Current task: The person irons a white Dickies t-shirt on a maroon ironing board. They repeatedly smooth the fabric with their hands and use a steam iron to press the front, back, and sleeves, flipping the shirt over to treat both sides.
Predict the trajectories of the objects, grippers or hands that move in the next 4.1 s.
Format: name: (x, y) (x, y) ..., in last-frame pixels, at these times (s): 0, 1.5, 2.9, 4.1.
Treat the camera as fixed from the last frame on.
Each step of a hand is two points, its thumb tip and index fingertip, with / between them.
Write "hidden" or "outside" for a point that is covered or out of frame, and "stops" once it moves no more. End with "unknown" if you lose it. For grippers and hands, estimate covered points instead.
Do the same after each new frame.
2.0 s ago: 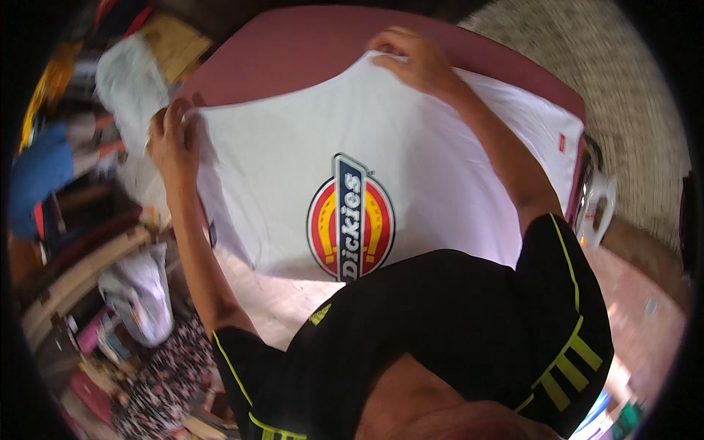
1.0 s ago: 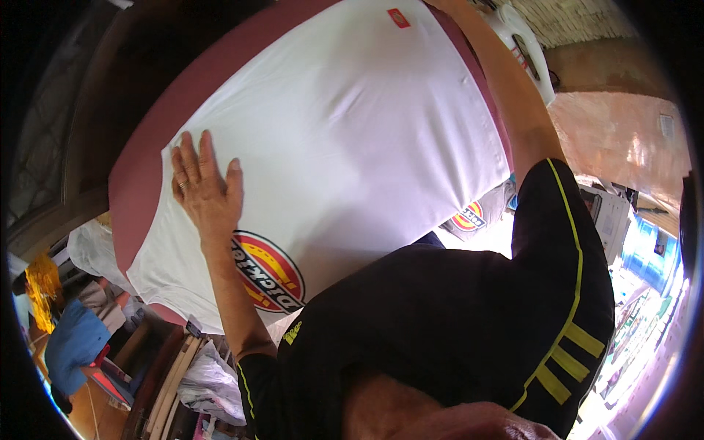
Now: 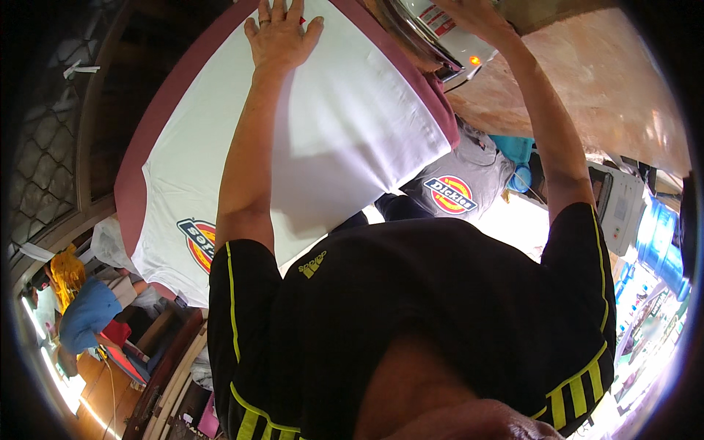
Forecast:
white clothes iron: (442, 33) (348, 7) (252, 25) (178, 140)
left hand: (315, 21)/outside (266, 7)/(267, 0) (170, 134)/(163, 140) (151, 164)/(149, 164)
right hand: outside outside (253, 9)/outside (169, 130)/(170, 110)

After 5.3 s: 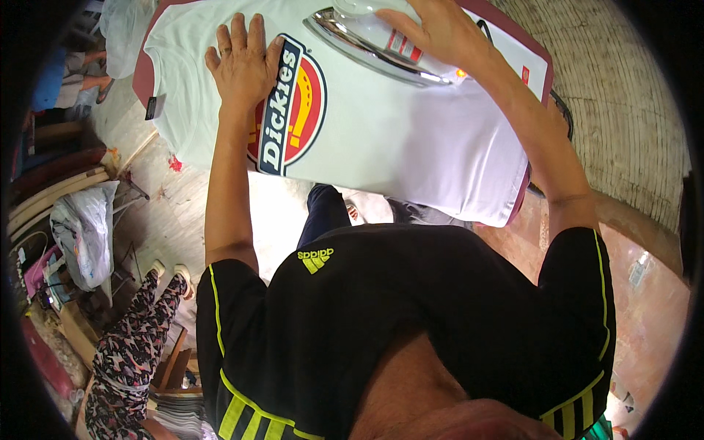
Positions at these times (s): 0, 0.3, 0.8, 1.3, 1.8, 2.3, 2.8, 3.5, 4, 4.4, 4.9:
white clothes iron: (385, 42) (399, 57) (413, 108) (422, 157) (489, 55) (418, 20) (497, 49) (492, 165) (525, 87) (528, 149) (526, 106)
left hand: (279, 39)/(259, 15) (295, 49)/(277, 21) (308, 74)/(289, 45) (299, 77)/(279, 47) (300, 78)/(282, 51) (315, 12)/outside (357, 33)/(358, 7) (445, 173)/(449, 165) (456, 126)/(465, 94) (473, 96)/(481, 64) (472, 96)/(481, 66)
right hand: (381, 12)/(401, 6) outside/(397, 1) (414, 67)/(425, 61) (428, 155)/(444, 131) (496, 30)/(499, 31) outside (498, 31)/(505, 29) (502, 171)/(513, 153) (546, 55)/(545, 62) (542, 142)/(548, 148) (555, 58)/(559, 69)

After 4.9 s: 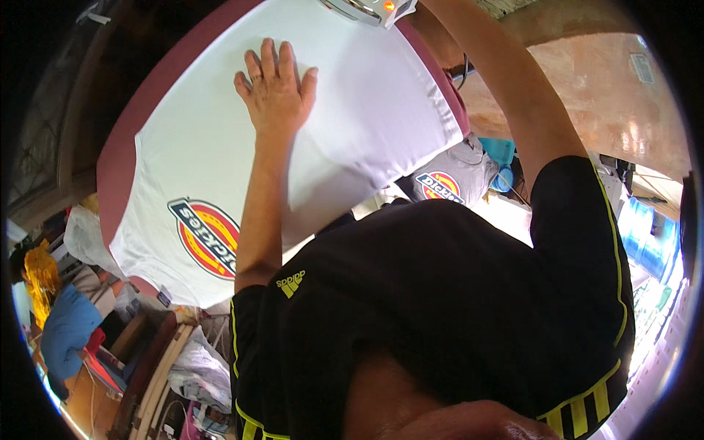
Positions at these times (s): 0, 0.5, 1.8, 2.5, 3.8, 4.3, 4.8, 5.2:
white clothes iron: (372, 9) (409, 84) (217, 77) (190, 98) (286, 139) (271, 124) (226, 56) (365, 66)
left hand: (311, 71)/(286, 44) (384, 172)/(361, 142) (158, 185)/(135, 185) (143, 206)/(123, 208) unknown
right hand: outside (421, 79)/(427, 47) (173, 97)/(177, 73) (153, 119)/(149, 103) (269, 172)/(253, 145) (252, 149)/(252, 117) (186, 68)/(196, 42) (353, 53)/(363, 35)

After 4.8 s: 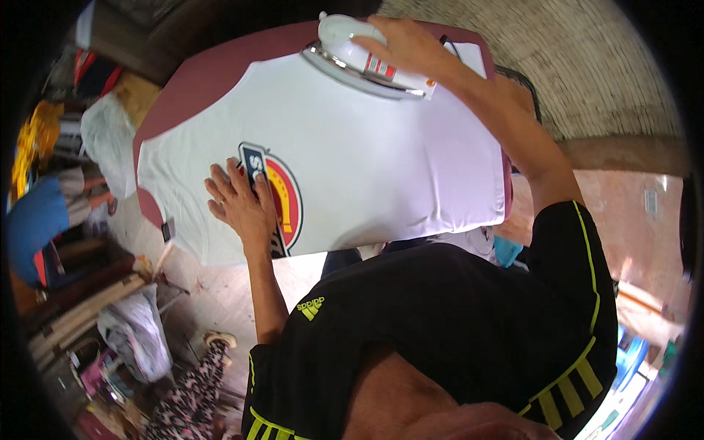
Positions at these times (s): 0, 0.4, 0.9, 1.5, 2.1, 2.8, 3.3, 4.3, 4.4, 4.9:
white Dickies sleeveless shirt: (330, 165) (330, 165) (330, 165) (313, 155) (338, 154) (359, 163) (353, 169) (342, 159) (340, 160) (318, 168)
white clothes iron: (365, 60) (459, 138) (515, 139) (534, 128) (534, 128) (534, 128) (535, 129) (417, 59) (396, 56) (215, 119)
left hand: (263, 175)/(232, 159) (376, 102)/(363, 71) (438, 59)/(438, 44) (484, 57)/(484, 53) (493, 100)/(497, 94) (361, 111)/(337, 88) (334, 113)/(296, 96) (169, 141)/(143, 142) (168, 141)/(143, 143) (149, 152)/(146, 151)
right hand: (357, 45)/(369, 32) (479, 126)/(486, 117) (534, 129)/(538, 124) (502, 88)/(515, 64) (500, 94)/(500, 78) (506, 55)/(508, 47) (534, 107)/(550, 93) (409, 45)/(408, 31) (380, 43)/(378, 27) (160, 134)/(175, 112)

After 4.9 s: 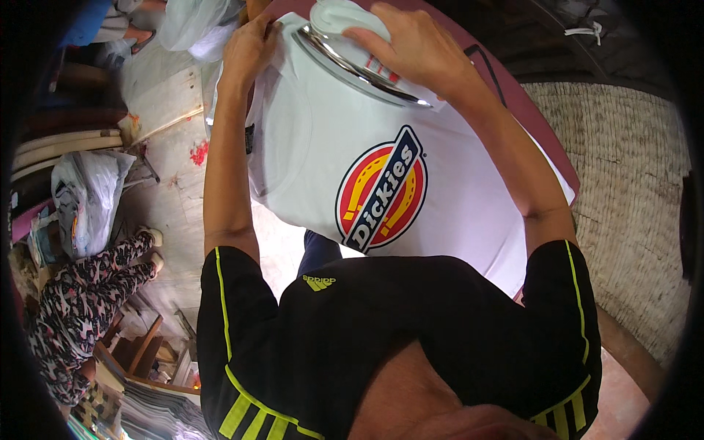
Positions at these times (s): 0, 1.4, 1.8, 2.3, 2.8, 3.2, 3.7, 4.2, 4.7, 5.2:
white clothes iron: (361, 57) (348, 56) (414, 78) (395, 66) (340, 37) (412, 40) (502, 167) (484, 138) (484, 195) (451, 234)
left hand: (278, 26)/(271, 22) (254, 47)/(247, 43) (275, 26)/(272, 16) (291, 18)/(279, 14) (267, 33)/(258, 27) (419, 125)/(409, 118) (448, 287)/(456, 281) (430, 198)/(443, 158) (417, 162)/(431, 139) (418, 154)/(424, 124)
right hand: (354, 36)/(378, 30) (305, 26)/(331, 18) (422, 76)/(437, 63) (395, 58)/(411, 45) (308, 0)/outside (398, 2)/(419, 6) (531, 167)/(534, 161) (523, 110)/(526, 113) (514, 183)/(517, 174) (468, 262)/(482, 243)

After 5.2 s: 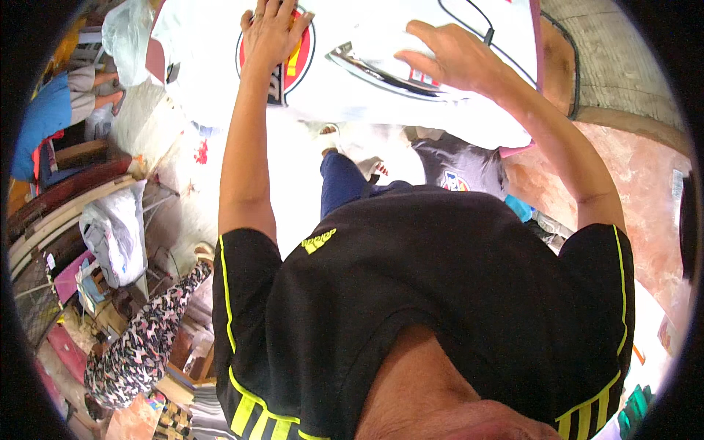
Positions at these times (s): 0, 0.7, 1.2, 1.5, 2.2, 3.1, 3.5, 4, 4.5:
white Dickies sleeveless shirt: (341, 38) (341, 38) (341, 38) (341, 38) (375, 35) (209, 43) (430, 10) hidden (362, 88)
white clothes iron: (401, 68) (568, 77) (559, 81) (560, 73) (570, 76) stops
left hand: (303, 14)/outside (501, 76)/(509, 46) (472, 139)/(492, 118) (450, 168)/(462, 158) (414, 150)/(407, 141) (61, 246)/(59, 190) unknown
right hand: (397, 54)/(408, 36) (602, 49)/(590, 54) (576, 57)/(574, 66) (577, 52)/(594, 50) outside unknown

